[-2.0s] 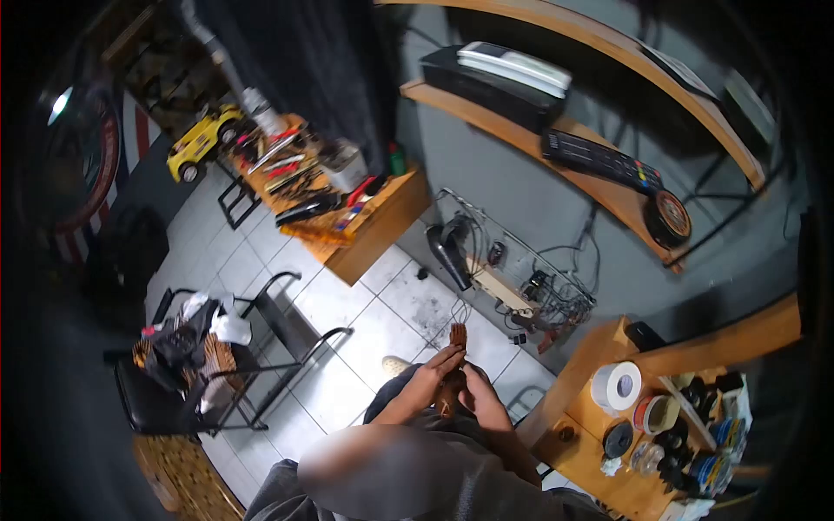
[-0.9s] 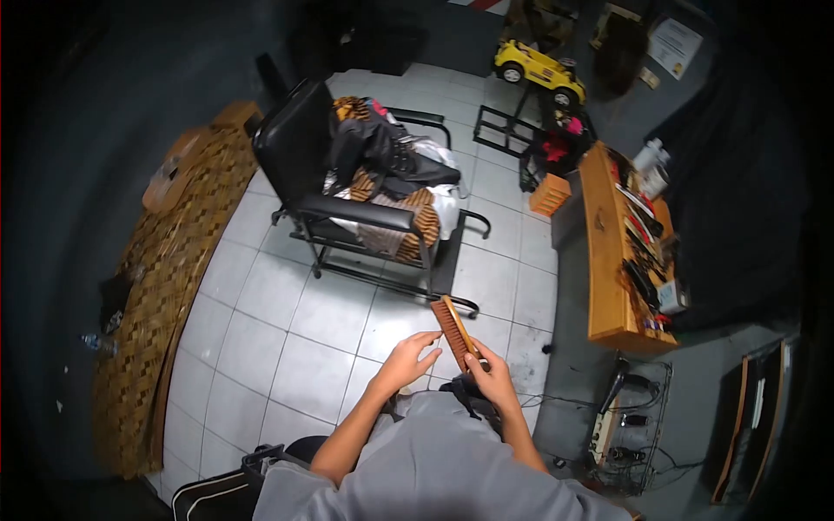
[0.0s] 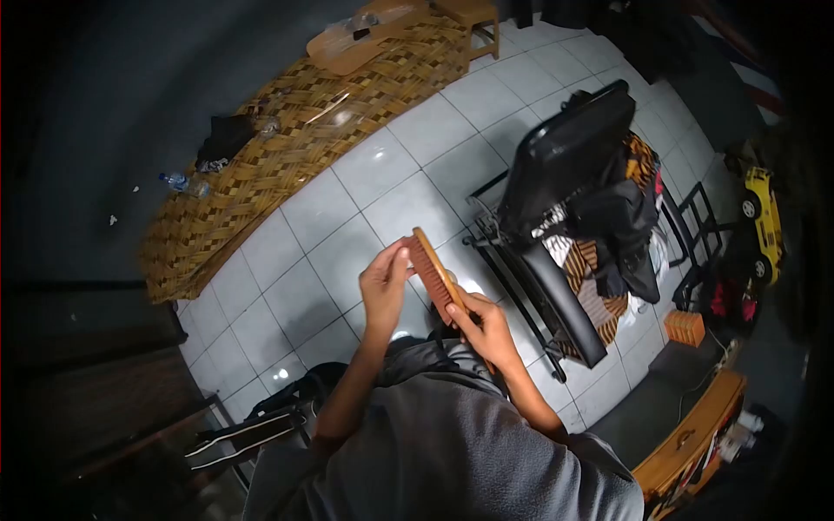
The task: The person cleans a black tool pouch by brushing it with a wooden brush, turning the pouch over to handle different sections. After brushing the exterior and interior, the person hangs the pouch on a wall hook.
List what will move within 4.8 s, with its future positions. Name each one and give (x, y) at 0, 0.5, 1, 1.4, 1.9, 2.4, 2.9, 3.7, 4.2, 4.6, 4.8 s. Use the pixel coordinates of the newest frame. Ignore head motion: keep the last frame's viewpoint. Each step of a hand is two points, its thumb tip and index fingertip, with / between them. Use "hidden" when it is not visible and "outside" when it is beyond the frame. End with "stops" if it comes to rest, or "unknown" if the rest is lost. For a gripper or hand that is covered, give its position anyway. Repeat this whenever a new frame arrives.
wooden brush: (437, 277) (427, 110) (403, 37) (492, 10) (579, 3) (663, 67) (695, 113) (656, 177) (656, 162) (670, 168) (684, 177)
black tool pouch: (624, 238) (624, 238) (624, 238) (624, 238) (624, 238) (624, 238) (624, 238) (624, 238) (631, 246) (663, 228) (678, 230)
left hand: (404, 252)/(402, 238) (417, 144)/(419, 137) (399, 18)/(409, 27) (482, 17)/(483, 20) outside (645, 43)/(644, 50) (704, 108)/(702, 115) (679, 195)/(676, 212) (656, 222)/(650, 229) (709, 190)/(710, 193) (723, 185)/(726, 190)
right hand: (454, 306)/(452, 286) (432, 112)/(427, 118) (401, 42)/(414, 45) (488, 18)/(493, 26) (579, 11)/(585, 17) (653, 61)/(658, 72) (685, 94)/(682, 105) (665, 166)/(659, 169) (671, 173)/(665, 171) (691, 187)/(676, 183) (701, 188)/(697, 186)

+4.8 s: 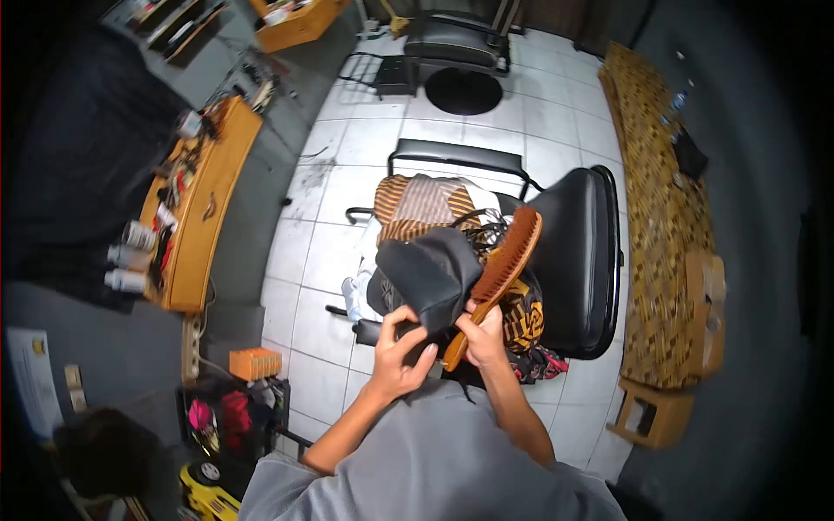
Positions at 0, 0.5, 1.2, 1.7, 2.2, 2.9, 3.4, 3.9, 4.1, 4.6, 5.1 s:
wooden brush: (500, 274) (423, 383) outside outside outside (401, 417) (384, 398) (417, 498) outside outside outside
black tool pouch: (427, 276) (375, 388) (394, 493) (404, 493) (387, 491) (355, 422) (346, 404) (387, 498) (402, 520) outside outside
left hand: (431, 345)/(428, 333) (321, 449)/(319, 405) (338, 495)/(343, 480) (366, 509)/(357, 493) (343, 510)/(328, 493) (303, 440)/(301, 436) (298, 444)/(295, 441) outside outside outside outside
right hand: (455, 317)/(467, 303) (397, 439)/(405, 424) outside outside outside (388, 446)/(394, 437) (383, 433)/(387, 423) (399, 514)/(402, 498) outside outside outside

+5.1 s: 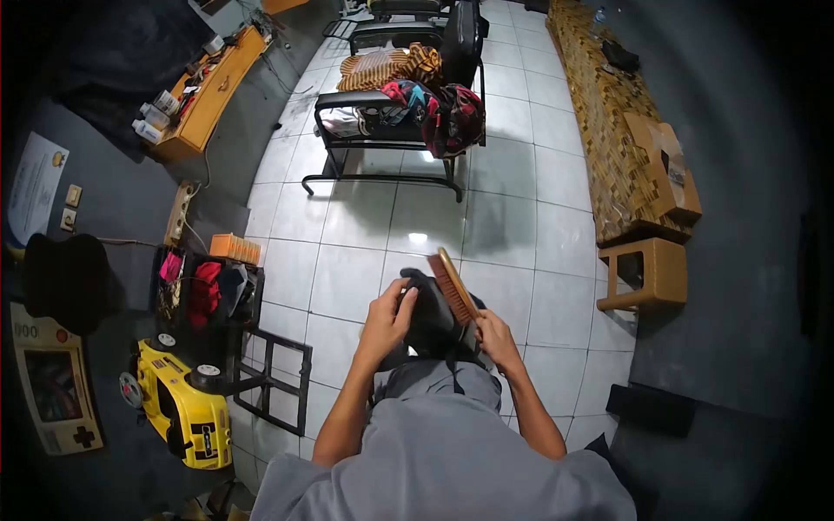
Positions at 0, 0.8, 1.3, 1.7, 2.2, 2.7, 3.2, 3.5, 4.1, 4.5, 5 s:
wooden brush: (456, 292) (405, 318) (449, 381) (378, 349) (432, 336) (432, 344) (369, 325) (422, 353) (377, 319) (367, 312) (428, 374)
black tool pouch: (427, 317) (284, 387) (261, 412) (316, 404) (313, 387) (302, 385) (323, 377) (303, 372) (279, 374) (268, 388) (250, 408)
left hand: (413, 294)/(412, 290) (280, 352)/(282, 340) (226, 356)/(227, 345) (321, 383)/(327, 375) (302, 351)/(307, 339) (263, 342)/(276, 332) (303, 347)/(318, 342) (243, 338)/(251, 327) (218, 347)/(223, 332) (219, 366)/(227, 357) (194, 386)/(201, 374)
right hand: (477, 318)/(475, 316) (427, 344)/(430, 364) (454, 384)/(467, 391) (394, 388)/(392, 399) (447, 354)/(452, 373) (446, 360)/(460, 366) (397, 366)/(393, 379) (435, 366)/(448, 366) (400, 344)/(404, 356) (392, 339)/(394, 354) (428, 369)/(443, 366)

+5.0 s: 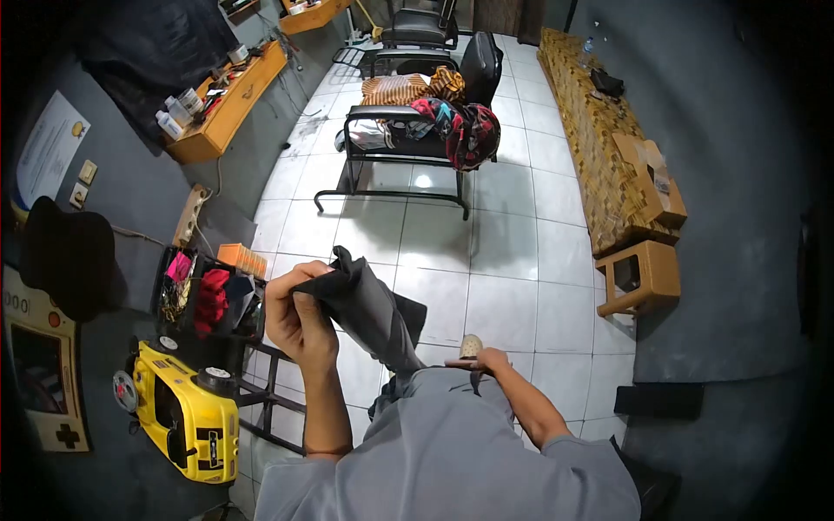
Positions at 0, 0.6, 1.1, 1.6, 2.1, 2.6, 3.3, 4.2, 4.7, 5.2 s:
wooden brush: (461, 363) (427, 320) (440, 280) (461, 326) (451, 329) (460, 273) (517, 243) (445, 277) (474, 341) (433, 322)
black tool pouch: (373, 313) (387, 317) (408, 339) (398, 337) (403, 324) (423, 352) (424, 303) (399, 319) (381, 326) (363, 333)
left hand: (303, 288)/(310, 277) (351, 277)/(354, 267) (403, 292)/(406, 280) (397, 297)/(396, 287) (396, 285)/(392, 273) (438, 324)/(442, 311) (440, 320)/(427, 319) (396, 265)/(394, 273) (382, 275)/(388, 280) (347, 279)/(354, 285)
right hand: (462, 357)/(475, 356) (449, 340)/(452, 342) (464, 315)/(452, 338) (475, 339)/(484, 350) (463, 342)/(472, 351) (445, 330)/(447, 329) (485, 292)/(486, 286) (467, 302)/(456, 323) (483, 348)/(494, 364) (446, 334)/(451, 345)

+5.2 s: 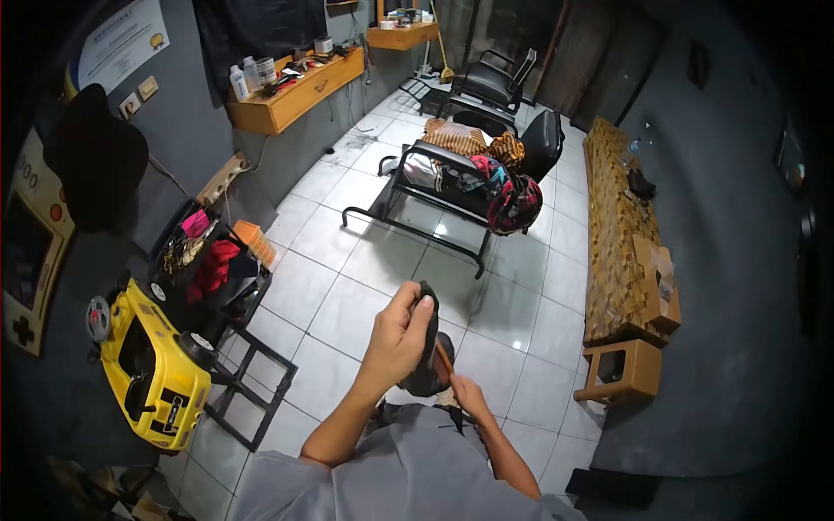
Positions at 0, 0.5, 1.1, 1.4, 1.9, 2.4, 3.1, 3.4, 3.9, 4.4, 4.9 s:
wooden brush: (443, 362) (433, 337) (416, 382) (406, 365) (457, 395) (458, 458) (470, 445) (505, 427) (475, 457) (525, 448) (499, 430)
black tool pouch: (426, 352) (389, 353) (360, 373) (370, 379) (447, 417) (498, 475) (542, 495) (546, 490) (560, 496) (564, 495) (546, 500)
left hand: (429, 300)/(430, 307) (398, 323)/(399, 325) (364, 338)/(371, 339) (363, 345)/(370, 340) (424, 397)/(424, 371) (475, 468)/(464, 436) (533, 498)/(522, 465) (543, 482)/(538, 453) (551, 504)/(531, 474) (557, 500)/(534, 477) (544, 498)/(518, 469)
right hand: (454, 376)/(452, 387) (447, 369)/(434, 389) (428, 400)/(427, 413) (413, 401)/(404, 414) (469, 423)/(461, 432) (470, 465)/(472, 470) (481, 461)/(479, 464) (509, 456)/(496, 460) (486, 466)/(485, 470) (530, 483)/(509, 479) (509, 457)/(496, 469)

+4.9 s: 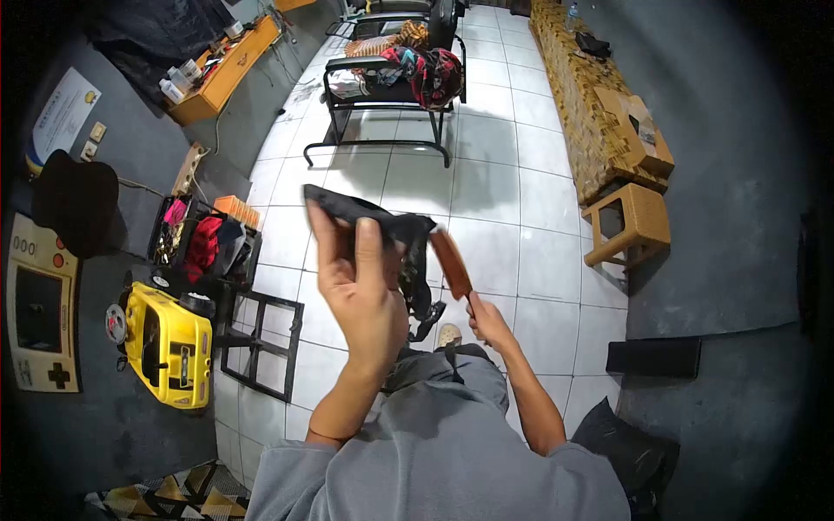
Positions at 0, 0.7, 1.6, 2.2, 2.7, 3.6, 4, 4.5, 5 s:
wooden brush: (452, 266) (470, 298) (463, 239) (470, 302) (474, 313) (453, 279) (449, 257) (469, 247) (466, 330)
black tool pouch: (401, 247) (410, 281) (413, 278) (417, 303) (441, 301) (422, 274) (426, 264) (434, 293) (378, 261)
left hand: (367, 225)/(322, 191) (397, 244)/(373, 204) (396, 244)/(401, 216) (411, 257)/(429, 246) (428, 250)/(433, 246) (401, 223)/(402, 218) (398, 213)/(400, 206) (421, 228)/(421, 222) (309, 185)/(311, 181)
right hand: (474, 295)/(467, 316) (486, 319)/(488, 335) (485, 275)/(477, 304) (485, 318)/(490, 339) (483, 324)/(491, 334) (474, 304)/(479, 321) (467, 293)/(464, 306) (492, 281)/(483, 307) (481, 334)/(494, 353)

